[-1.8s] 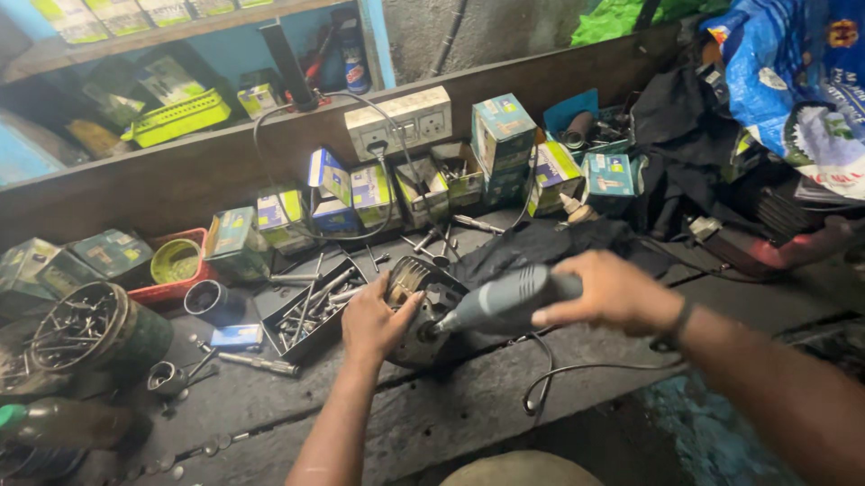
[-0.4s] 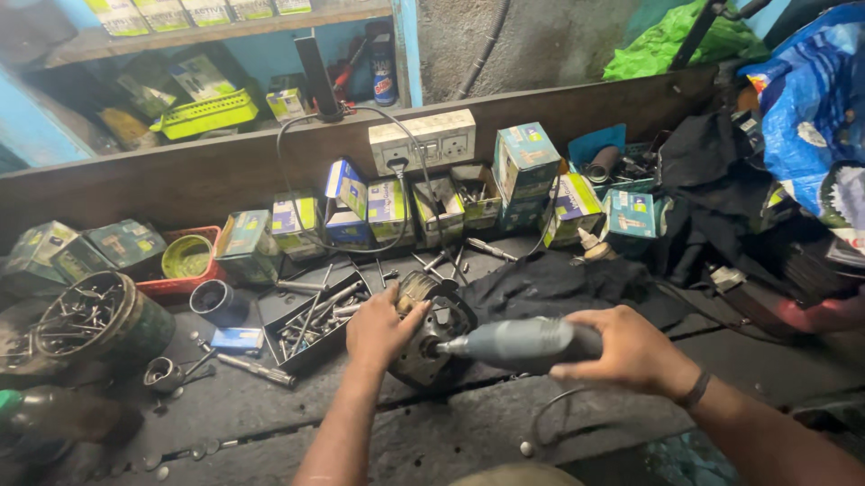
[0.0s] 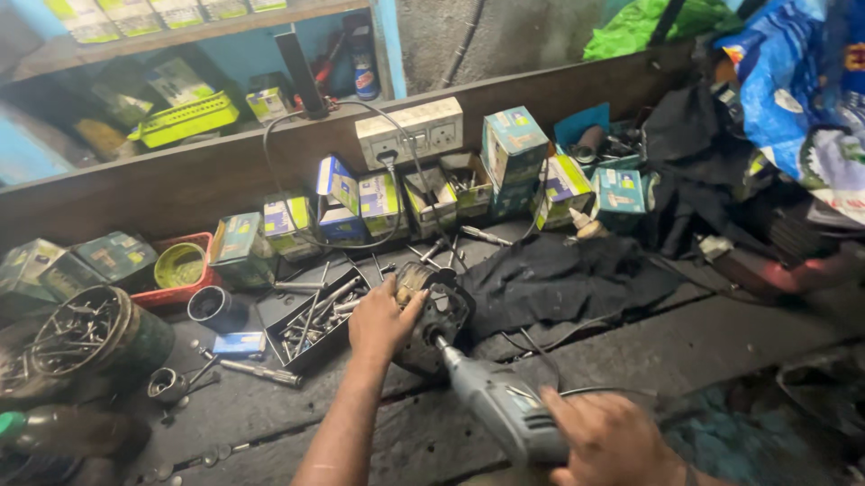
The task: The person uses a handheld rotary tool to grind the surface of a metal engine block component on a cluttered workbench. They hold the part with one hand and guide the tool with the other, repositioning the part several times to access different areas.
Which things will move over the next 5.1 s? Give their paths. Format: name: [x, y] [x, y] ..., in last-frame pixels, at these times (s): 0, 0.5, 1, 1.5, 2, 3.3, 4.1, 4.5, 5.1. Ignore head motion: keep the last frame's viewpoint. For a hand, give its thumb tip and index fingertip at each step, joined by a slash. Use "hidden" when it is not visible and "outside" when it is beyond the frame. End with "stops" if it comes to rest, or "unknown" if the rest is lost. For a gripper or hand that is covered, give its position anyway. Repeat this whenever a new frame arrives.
gray corded electric drill: [503, 408] [489, 345] [530, 370] [466, 348] [515, 385] [490, 405] [524, 400] [563, 383] [582, 380]
metal engine cylinder head: [430, 316] [433, 320] [418, 323] [411, 319] [422, 319] [420, 318] [425, 320] [413, 340] [410, 389]
left hand: [427, 293]/[395, 280] [435, 295]/[407, 288] [402, 297]/[388, 283] [394, 292]/[369, 281] [411, 290]/[384, 282] [410, 292]/[382, 296] [419, 293]/[385, 280] [400, 309]/[382, 308] [419, 428]/[363, 363]
right hand: [555, 471]/[544, 385] [525, 387]/[540, 339] [567, 417]/[567, 358] [508, 378]/[501, 322] [568, 429]/[560, 362] [539, 455]/[536, 386] [543, 450]/[561, 393] [597, 430]/[586, 410] [614, 417]/[612, 414]

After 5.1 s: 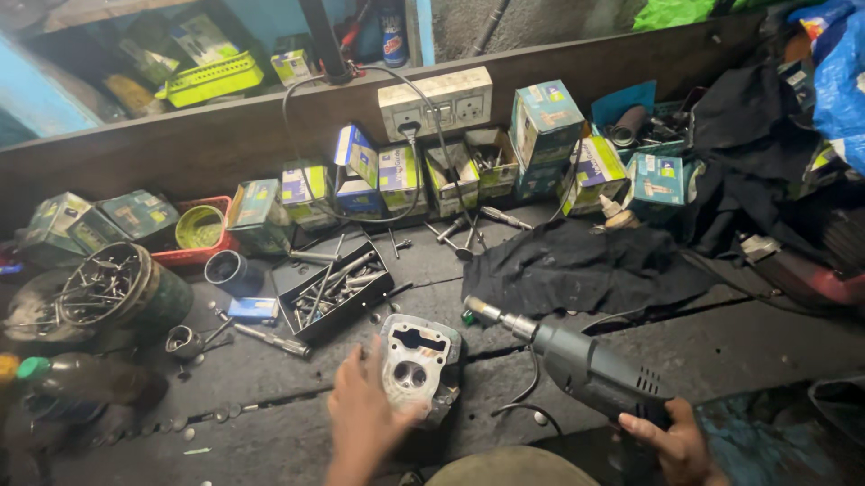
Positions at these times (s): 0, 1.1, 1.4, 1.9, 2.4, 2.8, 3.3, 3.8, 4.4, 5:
gray corded electric drill: [595, 374] [561, 396] [580, 393] [570, 409] [547, 410] [528, 370] [564, 375] [555, 399] [552, 384] [594, 401]
metal engine cylinder head: [418, 367] [411, 331] [413, 331] [409, 326] [409, 326] [408, 321] [414, 325] [411, 321] [422, 332] [413, 325]
left hand: [424, 406]/[373, 338] [437, 386]/[381, 337] [444, 380]/[383, 334] [437, 375]/[381, 329] [433, 373]/[381, 329] [425, 363]/[379, 330] [435, 369]/[384, 328] [437, 364]/[384, 328] [452, 382]/[397, 330] [437, 370]/[387, 328]
right hand: [625, 415]/[623, 411] [598, 442]/[605, 379] [612, 442]/[619, 386] [601, 450]/[609, 388] [597, 452]/[596, 378] [567, 414]/[560, 349] [608, 418]/[596, 352] [576, 445]/[576, 394] [591, 425]/[587, 372] [635, 447]/[627, 403]

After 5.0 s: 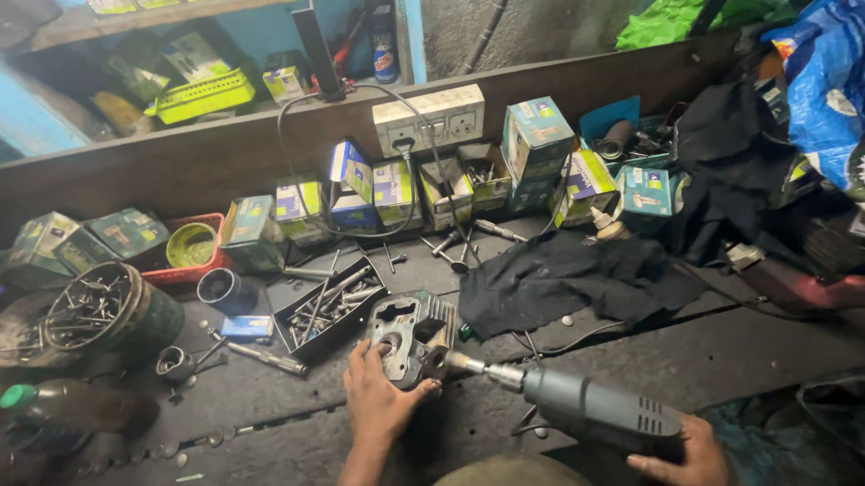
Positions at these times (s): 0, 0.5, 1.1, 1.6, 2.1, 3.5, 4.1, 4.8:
gray corded electric drill: [592, 412] [565, 425] [560, 404] [520, 397] [555, 407] [590, 408] [588, 403] [556, 471]
metal engine cylinder head: [409, 340] [413, 341] [414, 333] [407, 332] [413, 342] [414, 389] [411, 365] [396, 370]
left hand: [435, 385]/[384, 344] [440, 388]/[384, 343] [439, 376]/[384, 340] [428, 370]/[379, 339] [435, 387]/[385, 346] [389, 356]/[377, 332] [443, 410]/[402, 358] [389, 415]/[361, 345]
right hand: [634, 457]/[624, 412] [617, 474]/[613, 398] [603, 446]/[604, 390] [563, 430]/[556, 369] [605, 439]/[583, 378] [626, 450]/[614, 418] [618, 444]/[606, 401] outside/[585, 459]

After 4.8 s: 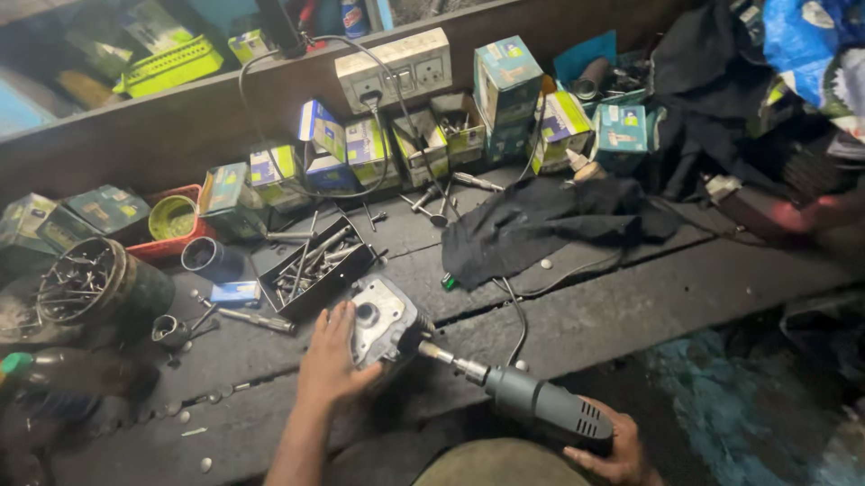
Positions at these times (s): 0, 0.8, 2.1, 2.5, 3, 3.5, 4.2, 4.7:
gray corded electric drill: [543, 406] [510, 413] [515, 388] [511, 373] [506, 378] [505, 374] [508, 365] [494, 354]
left hand: [381, 366]/[348, 303] [386, 357]/[358, 293] [381, 358]/[357, 293] [378, 355]/[353, 288] [371, 347]/[347, 288] [373, 354]/[350, 287] [372, 349]/[350, 284] [363, 348]/[350, 281]
right hand: [566, 453]/[571, 394] [534, 464]/[548, 408] [544, 436]/[549, 377] [544, 419]/[538, 385] [532, 423]/[544, 369] [537, 421]/[540, 379] [540, 407]/[542, 371] [526, 395]/[521, 364]

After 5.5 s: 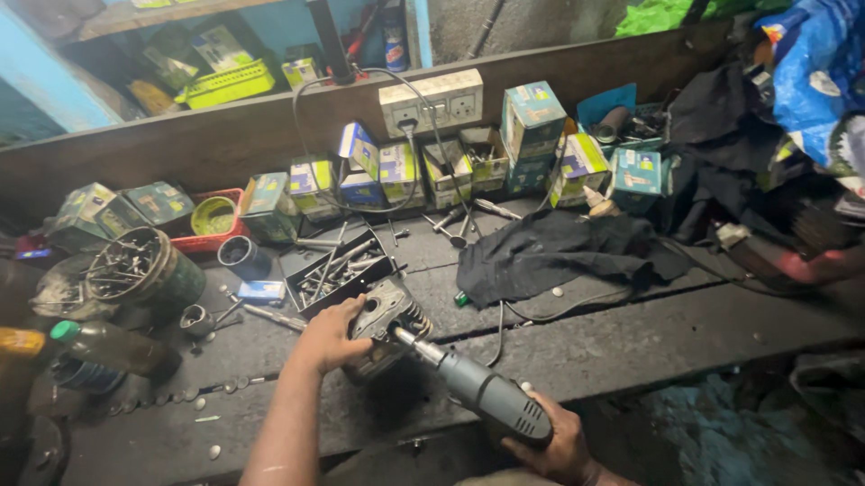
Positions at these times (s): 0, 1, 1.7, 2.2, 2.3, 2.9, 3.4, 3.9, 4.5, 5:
gray corded electric drill: [487, 394] [478, 323] [505, 348] [509, 319] [510, 322] [515, 363] [482, 402] [477, 417] [489, 397] [481, 398]
left hand: [373, 343]/[366, 291] [388, 364]/[371, 300] [388, 364]/[372, 296] [382, 359]/[370, 295] [381, 362]/[369, 297] [384, 347]/[370, 291] [387, 341]/[369, 290] [396, 342]/[372, 287] [395, 336]/[371, 287] [392, 330]/[369, 284]
right hand: [504, 441]/[525, 389] [509, 353]/[534, 327] [535, 373]/[535, 362] [543, 334]/[543, 328] [545, 337]/[543, 331] [534, 392]/[532, 389] [500, 451]/[528, 399] [547, 455]/[531, 414] [534, 444]/[546, 390] [515, 447]/[535, 394]

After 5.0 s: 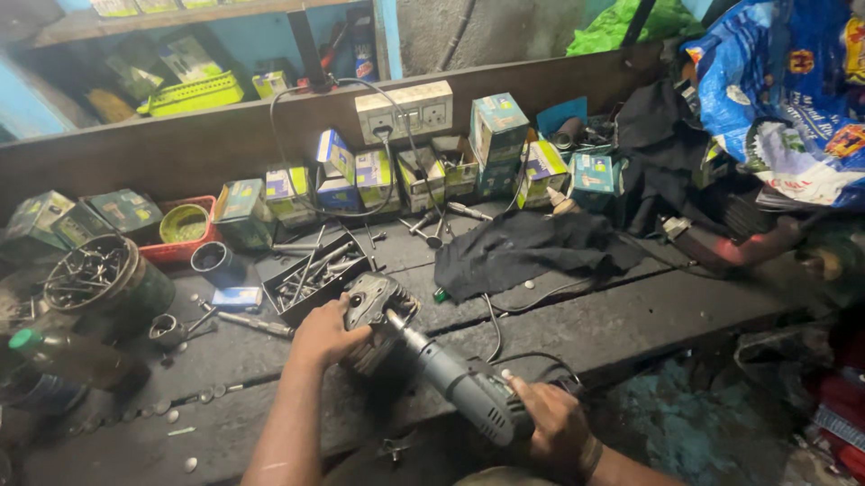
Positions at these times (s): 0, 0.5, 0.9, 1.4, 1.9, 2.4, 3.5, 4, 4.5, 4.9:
gray corded electric drill: [464, 386] [469, 384] [481, 323] [489, 321] [476, 362] [454, 382] [448, 273] [430, 302] [460, 266] [483, 313]
left hand: [372, 330]/[347, 287] [370, 338]/[347, 292] [369, 342]/[349, 291] [365, 344]/[351, 290] [356, 332]/[344, 287] [361, 324]/[340, 291] [368, 360]/[345, 299] [361, 342]/[341, 293] stops
right hand: [498, 431]/[515, 378] [487, 430]/[509, 375] [514, 349]/[511, 332] [517, 340]/[511, 332] [495, 394]/[500, 356] [482, 434]/[506, 370] [479, 281]/[500, 275] [458, 335]/[484, 291] [490, 273]/[492, 270] [517, 333]/[512, 326]

